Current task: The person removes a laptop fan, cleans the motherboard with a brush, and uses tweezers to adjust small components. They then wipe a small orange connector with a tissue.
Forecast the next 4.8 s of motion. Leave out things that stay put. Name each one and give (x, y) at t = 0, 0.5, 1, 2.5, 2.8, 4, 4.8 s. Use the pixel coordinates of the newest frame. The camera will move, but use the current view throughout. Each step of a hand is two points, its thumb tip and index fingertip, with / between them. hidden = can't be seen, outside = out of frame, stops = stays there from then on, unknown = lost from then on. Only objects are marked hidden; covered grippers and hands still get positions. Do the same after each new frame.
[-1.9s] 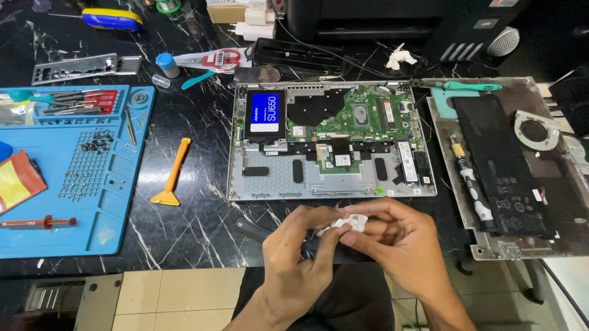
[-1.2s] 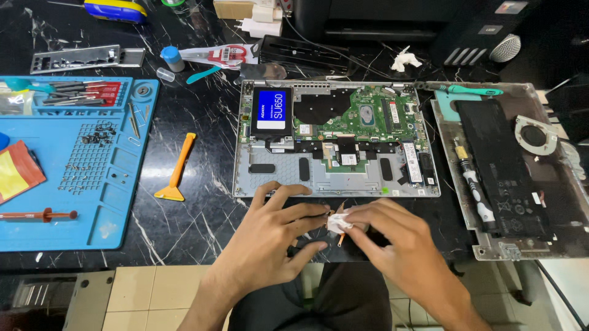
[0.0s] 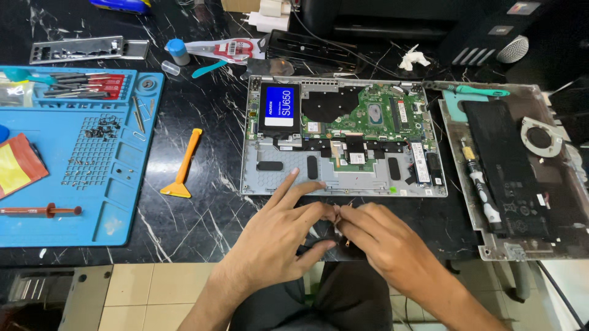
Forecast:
crumpled white tissue: (338, 223) (337, 234) (338, 235) (341, 220) (346, 216) (354, 220) (351, 234)
copper heatsink with black heat pipe: (341, 232) (344, 219) (345, 218) (345, 226) stops
left hand: (335, 242)/(326, 221) (333, 240)/(327, 222) (333, 240)/(329, 222) (333, 241)/(329, 223) (335, 241)/(328, 222) (336, 243)/(340, 227) (336, 243)/(339, 229)
right hand: (353, 232)/(339, 225) (349, 241)/(341, 233) (352, 241)/(341, 232) (360, 224)/(345, 220) (359, 218)/(346, 217) (364, 232)/(361, 226) (370, 236)/(358, 236)

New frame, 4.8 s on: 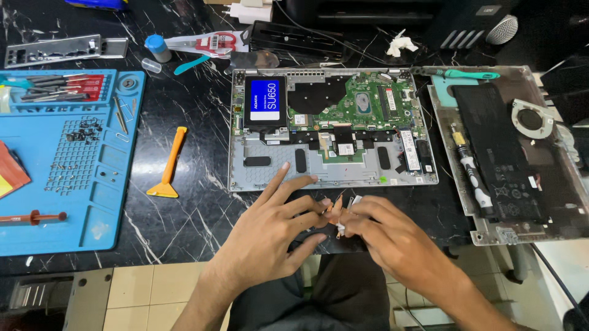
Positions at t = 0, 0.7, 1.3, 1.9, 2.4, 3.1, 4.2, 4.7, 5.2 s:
crumpled white tissue: (341, 226) (347, 213) (339, 235) (349, 223) (339, 210) (339, 211) (339, 211) (337, 220) (331, 226)
right hand: (360, 227)/(348, 228) (358, 220)/(355, 216) (356, 233)/(347, 235) (360, 237)/(359, 231) (350, 217)/(351, 216) (356, 214)/(355, 222) (359, 212)/(356, 222) (360, 222)/(352, 229) (352, 232)/(339, 232)

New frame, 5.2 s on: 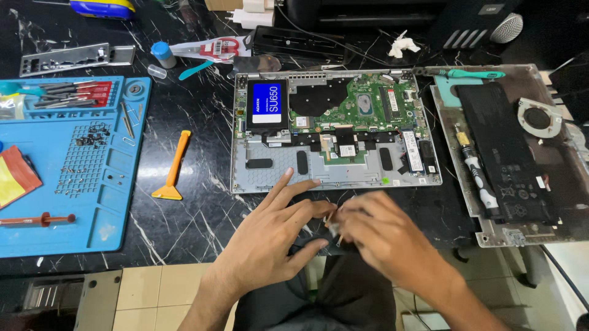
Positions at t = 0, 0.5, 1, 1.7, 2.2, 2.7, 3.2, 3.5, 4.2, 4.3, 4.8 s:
crumpled white tissue: (333, 227) (332, 228) (334, 224) (329, 232) (338, 222) (343, 230) (332, 232) (331, 232) (342, 207) (340, 217) (340, 234)
left hand: (325, 241)/(326, 214) (326, 242)/(328, 208) (328, 241)/(330, 208) (326, 241)/(332, 206) (329, 239)/(334, 206) stops
right hand: (355, 232)/(341, 232) (358, 227)/(343, 236) (356, 225)/(356, 239) (341, 236)/(349, 252) (347, 219)/(353, 232) (364, 228)/(373, 251) (337, 236)/(346, 244) (336, 236)/(346, 244) (367, 207)/(370, 229) (355, 213)/(367, 238) (355, 230)/(371, 253)

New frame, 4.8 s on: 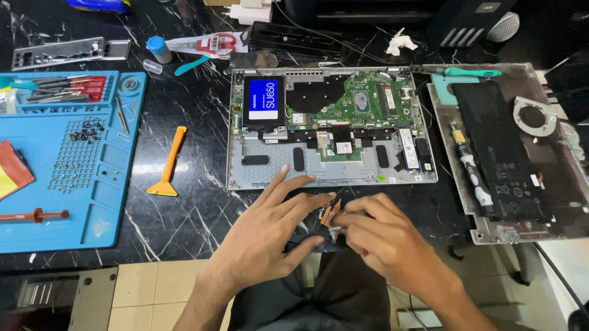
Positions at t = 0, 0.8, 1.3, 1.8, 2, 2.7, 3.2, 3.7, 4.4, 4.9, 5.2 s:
crumpled white tissue: (335, 231) (347, 222) (328, 232) (330, 231) (370, 206) (399, 193) (400, 190) (403, 196) (382, 202) (366, 206) (366, 206)
copper heatsink with black heat pipe: (329, 216) (331, 219) (328, 215) (330, 216) (334, 219) (347, 209) (341, 206) (341, 206) (333, 221) (322, 215) (317, 217)
left hand: (323, 237)/(331, 200) (322, 238)/(330, 202) (321, 237)/(330, 199) (321, 238)/(329, 202) (326, 240)/(328, 204) (366, 206)/(363, 191) (373, 208)/(350, 169) (395, 226)/(376, 184) (337, 247)/(317, 219) (310, 239)/(304, 222) (302, 237)/(297, 222)
right hand: (350, 227)/(366, 249) (360, 219)/(381, 243) (339, 228)/(338, 236) (334, 235)/(347, 242) (368, 213)/(391, 231) (388, 209)/(395, 206) (385, 211)/(391, 206) (388, 213)/(394, 208) (354, 237)/(353, 219) (339, 233)/(339, 222) (324, 228)/(323, 222)

